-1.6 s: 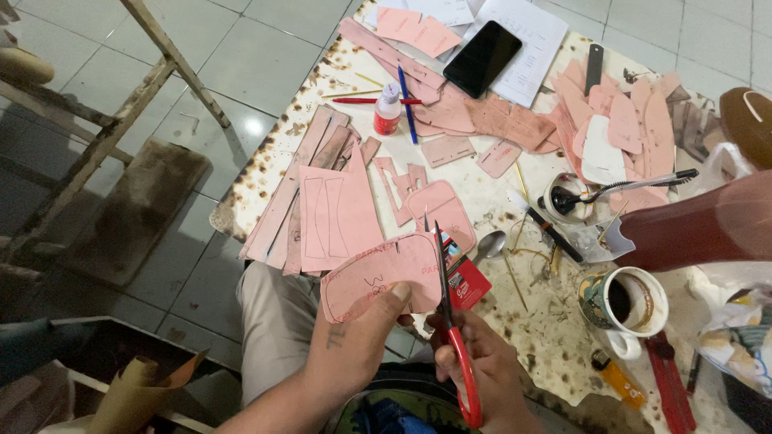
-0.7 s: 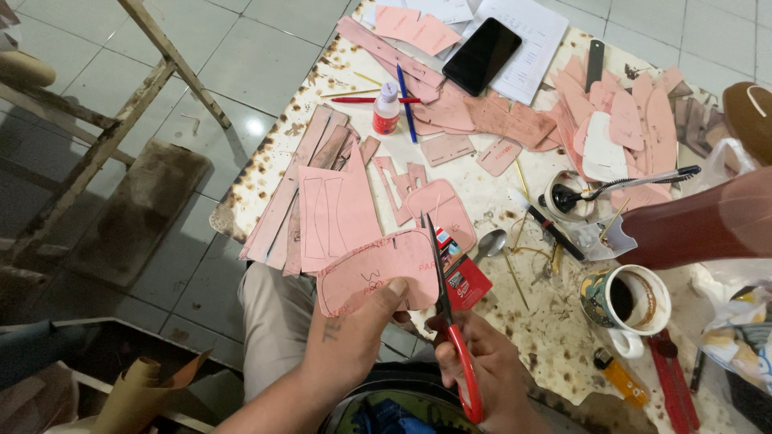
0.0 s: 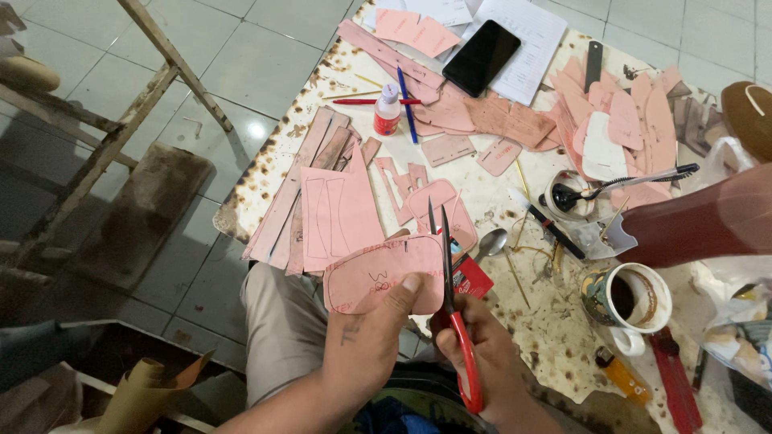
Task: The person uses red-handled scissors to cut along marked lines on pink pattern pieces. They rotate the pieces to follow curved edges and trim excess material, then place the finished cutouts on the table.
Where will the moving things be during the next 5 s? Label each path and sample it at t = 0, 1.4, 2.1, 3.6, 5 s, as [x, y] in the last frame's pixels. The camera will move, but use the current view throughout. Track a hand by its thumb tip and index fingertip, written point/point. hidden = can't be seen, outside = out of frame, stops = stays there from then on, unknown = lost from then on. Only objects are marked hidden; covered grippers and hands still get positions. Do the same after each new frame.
red-handled scissors: [451, 306] [458, 313] [462, 318] [458, 323] [460, 326]
thin pink trimmed strip: hidden hidden [488, 248] [499, 265] [493, 274]
right hand: [443, 331]/[440, 304] [451, 335]/[443, 311] [451, 341]/[442, 320] [457, 343]/[439, 318] [455, 353]/[447, 331]

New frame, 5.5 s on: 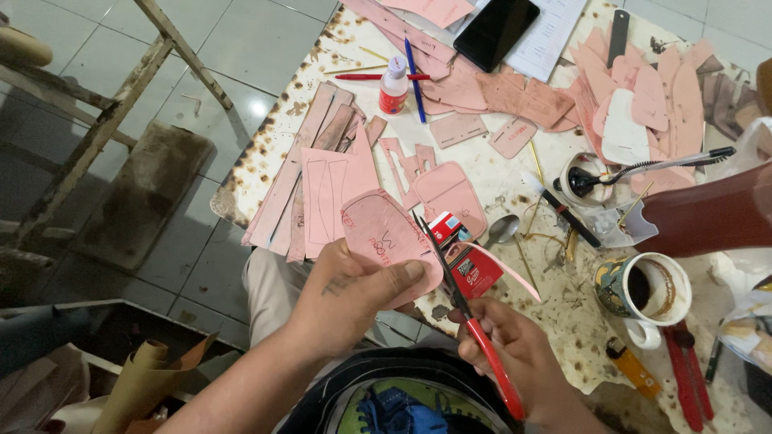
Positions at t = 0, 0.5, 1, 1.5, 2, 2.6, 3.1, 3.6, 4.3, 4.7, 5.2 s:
rounded pink pattern piece marked 38: [388, 245] [389, 243] [390, 244] [402, 264] [404, 266] [403, 266] [410, 289] [411, 291] [416, 298] [418, 302] [345, 229]
thin pink trimmed strip: [497, 259] [491, 257] [485, 251] [481, 263] [484, 257] [480, 243] [484, 251] [483, 245] [486, 245] [488, 243] [481, 215]
left hand: [417, 267]/[427, 278] [415, 269]/[421, 283] [415, 268]/[423, 275] [404, 255]/[414, 255] [406, 257]/[416, 259] [405, 254]/[416, 253] [403, 257]/[417, 259] [405, 258]/[421, 255] [405, 254]/[423, 260] [410, 257]/[430, 262] [310, 196]/[318, 207]
right hand: [463, 345]/[457, 319] [465, 344]/[458, 320] [468, 345]/[460, 323] [467, 339]/[456, 329] [464, 345]/[454, 325] [461, 345]/[453, 330] [440, 350]/[435, 311] [444, 347]/[437, 321] [442, 342]/[439, 311] [446, 348]/[444, 318] [449, 353]/[474, 317]

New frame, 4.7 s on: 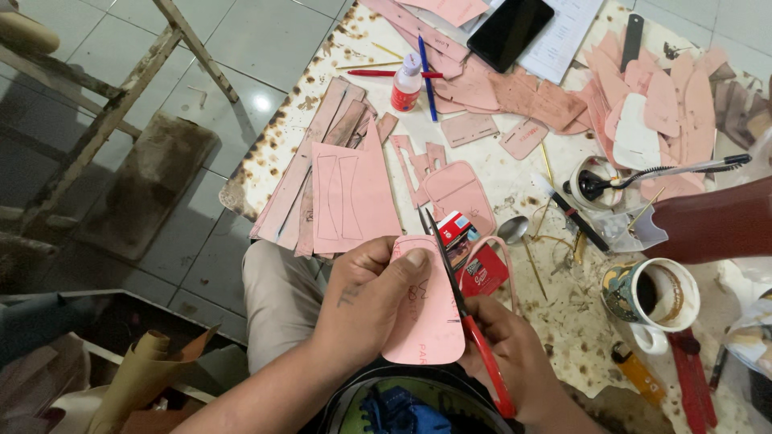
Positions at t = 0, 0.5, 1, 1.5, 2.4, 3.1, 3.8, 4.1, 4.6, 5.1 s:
red-handled scissors: [464, 315] [458, 311] [538, 206] [518, 319] [458, 314] [460, 317] [468, 321] [472, 324] [478, 327] [483, 331]
rounded pink pattern piece marked 38: [425, 300] [354, 225] [393, 273] [376, 232] [418, 318] [416, 320] [414, 327] [410, 330] [406, 333] [402, 336]
red cigarette pack: [473, 256] [473, 256] [521, 172] [601, 107] stops
thin pink trimmed strip: [497, 244] [492, 215] [487, 183] [487, 210] [487, 251] [489, 245] [506, 243] [515, 248] [527, 252] [530, 256]
left hand: [419, 256]/[438, 261] [321, 191]/[328, 202] [372, 234]/[389, 232] [352, 197]/[368, 194] [423, 271]/[434, 274] [421, 273]/[434, 278] [429, 279]/[439, 285] [429, 281]/[436, 289] [431, 286]/[435, 298] [434, 292]/[435, 302]
right hand: [451, 347]/[448, 318] [453, 353]/[478, 318] [517, 231]/[570, 197] [505, 312]/[480, 311] [459, 340]/[440, 313] [464, 346]/[442, 316] [467, 346]/[450, 314] [473, 354]/[460, 320] [478, 360]/[470, 321] [487, 363]/[475, 324]

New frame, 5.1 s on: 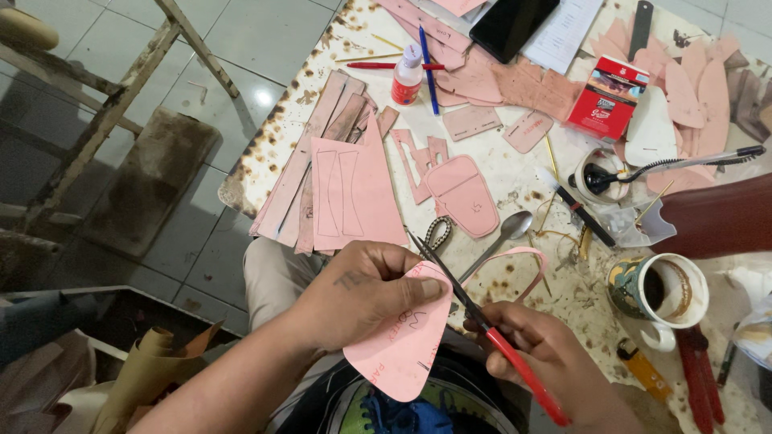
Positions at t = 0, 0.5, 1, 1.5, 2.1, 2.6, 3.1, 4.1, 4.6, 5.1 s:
red-handled scissors: [486, 327] [482, 325] [485, 329] [485, 331] [484, 326] [465, 299] [463, 297] [462, 301] [466, 301] [470, 303]
rounded pink pattern piece marked 38: [404, 333] [405, 335] [400, 340] [397, 341] [388, 336] [389, 241] [393, 259] [388, 256] [392, 259] [395, 256]
left hand: [436, 289]/[437, 299] [440, 293]/[439, 303] [437, 301]/[433, 309] [434, 302]/[433, 309] [419, 285]/[423, 292] [421, 248]/[405, 200] [429, 263]/[410, 217] [420, 263]/[409, 225] [423, 269]/[412, 231] [425, 274]/[425, 245]
right hand: [490, 359]/[478, 319] [485, 355]/[475, 318] [487, 359]/[480, 316] [488, 368]/[477, 330] [488, 362]/[481, 332] [458, 326]/[447, 294] [455, 318]/[443, 291] [457, 327]/[444, 301] [462, 325]/[451, 298] [464, 328]/[452, 299]

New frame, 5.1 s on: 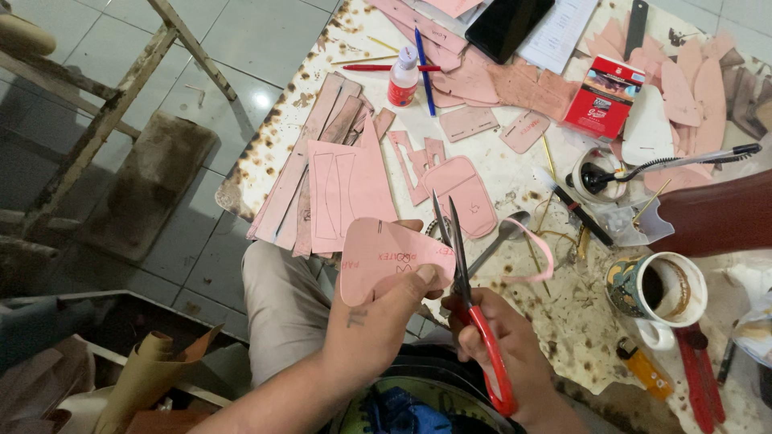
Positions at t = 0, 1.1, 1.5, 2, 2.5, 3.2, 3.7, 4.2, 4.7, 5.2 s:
red-handled scissors: [469, 304] [473, 314] [476, 316] [478, 319] [479, 320] [479, 318] [481, 315] [515, 256] [513, 248] [523, 243]
rounded pink pattern piece marked 38: [393, 258] [390, 254] [389, 253] [388, 251] [389, 251] [391, 250] [393, 251] [431, 264] [438, 256] [435, 254]
thin pink trimmed strip: [545, 251] [550, 278] [553, 278] [557, 261] [543, 237] [488, 176] stops
left hand: [423, 276]/[423, 246] [426, 277]/[424, 259] [424, 278]/[420, 252] [424, 279]/[427, 256] [423, 277]/[424, 253] [426, 278]/[425, 249] [425, 282]/[429, 255] [410, 232]/[430, 241] [436, 265]/[449, 251] [423, 253]/[424, 240]
right hand: [463, 329]/[451, 300] [468, 332]/[459, 320] [493, 320]/[465, 320] [498, 323]/[468, 322] [488, 338]/[470, 326] [484, 349]/[472, 320] [482, 341]/[466, 320] [468, 303]/[468, 265] [482, 280]/[477, 253] [483, 276]/[475, 256]

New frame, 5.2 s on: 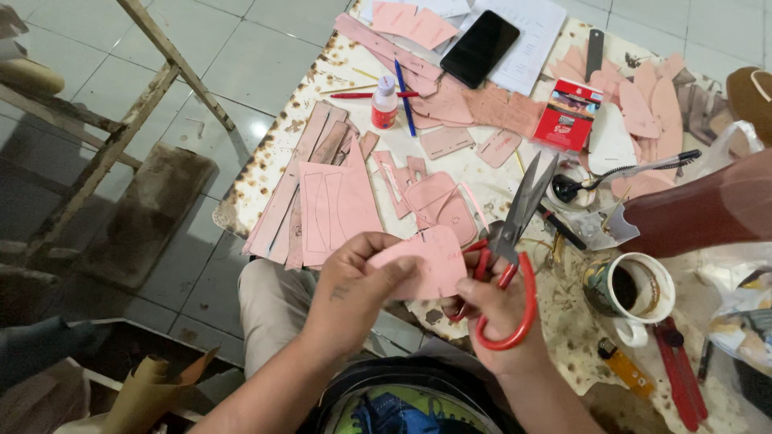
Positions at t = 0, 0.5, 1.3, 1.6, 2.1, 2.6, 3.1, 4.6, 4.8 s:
red-handled scissors: [503, 251] [465, 278] [448, 294] [447, 294] [446, 293] [448, 292] [448, 292] [448, 296] [450, 299]
rounded pink pattern piece marked 38: [421, 264] [391, 218] [402, 219] stops
left hand: [408, 263]/[410, 251] [382, 238]/[396, 233] [398, 236]/[413, 238] [396, 237]/[412, 238] [396, 238]/[409, 238] [396, 238]/[410, 238] [394, 238]/[408, 238] [394, 241]/[407, 239] [376, 236]/[379, 217]
right hand: [467, 284]/[460, 265] [460, 302]/[438, 280] [439, 320]/[430, 295] [439, 319]/[430, 297] [440, 314]/[430, 297] [441, 313]/[432, 300] [443, 315]/[436, 307] [442, 324]/[441, 306] [445, 323]/[445, 318]

